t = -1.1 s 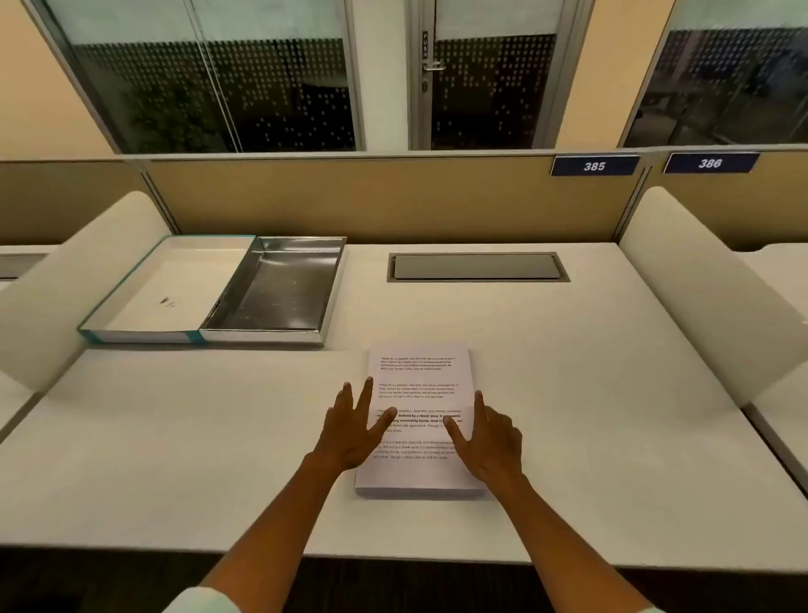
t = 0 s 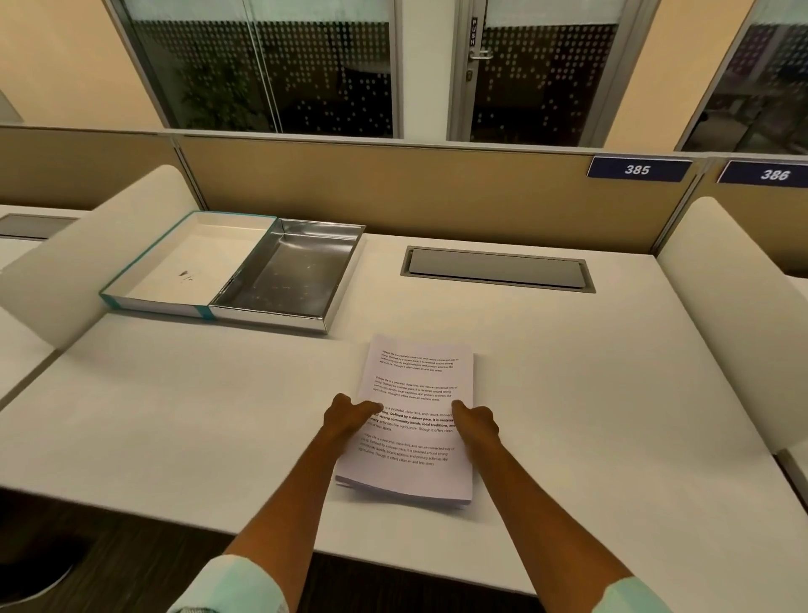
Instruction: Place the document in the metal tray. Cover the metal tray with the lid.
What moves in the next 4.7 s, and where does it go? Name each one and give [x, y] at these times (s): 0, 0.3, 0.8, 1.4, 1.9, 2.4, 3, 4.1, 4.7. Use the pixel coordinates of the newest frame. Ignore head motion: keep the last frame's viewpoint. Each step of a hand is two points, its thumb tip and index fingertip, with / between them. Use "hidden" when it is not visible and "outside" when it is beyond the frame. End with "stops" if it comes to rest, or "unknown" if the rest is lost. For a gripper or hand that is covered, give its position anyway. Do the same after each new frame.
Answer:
stack of printed white paper: [412, 415] [412, 412] [415, 410] [399, 362] [314, 265] [286, 252] [294, 266] stops
left hand: [381, 404]/[356, 406] [386, 408]/[364, 406] [384, 417]/[368, 402] [367, 361]/[359, 357] [279, 265]/[277, 264] [258, 249]/[257, 250] [265, 257]/[263, 251] [258, 305]/[258, 274] [259, 297]/[256, 268]
right hand: [455, 405]/[456, 421] [446, 399]/[463, 412] [455, 411]/[460, 408] [444, 361]/[445, 358] [351, 260]/[362, 259] [318, 245]/[326, 249] [322, 259]/[333, 260] [306, 267]/[328, 279] [310, 275]/[325, 290]

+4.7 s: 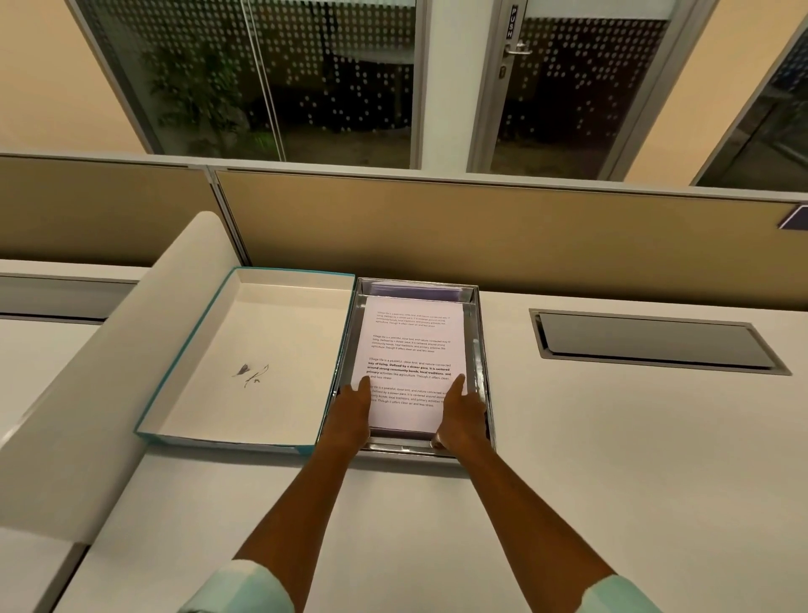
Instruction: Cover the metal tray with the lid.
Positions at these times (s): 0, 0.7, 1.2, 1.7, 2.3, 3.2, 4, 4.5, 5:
teal and white box lid: [255, 359] [255, 359] [255, 359] [260, 361] [250, 345] [405, 338] [413, 353] [412, 360] [412, 362]
right hand: [454, 383]/[463, 395] [438, 437]/[466, 381] [428, 421]/[458, 368] [486, 415]/[482, 421] [499, 411]/[489, 428] [521, 397]/[487, 414] [483, 407]/[485, 415] [479, 421]/[500, 397] [446, 392]/[461, 371]

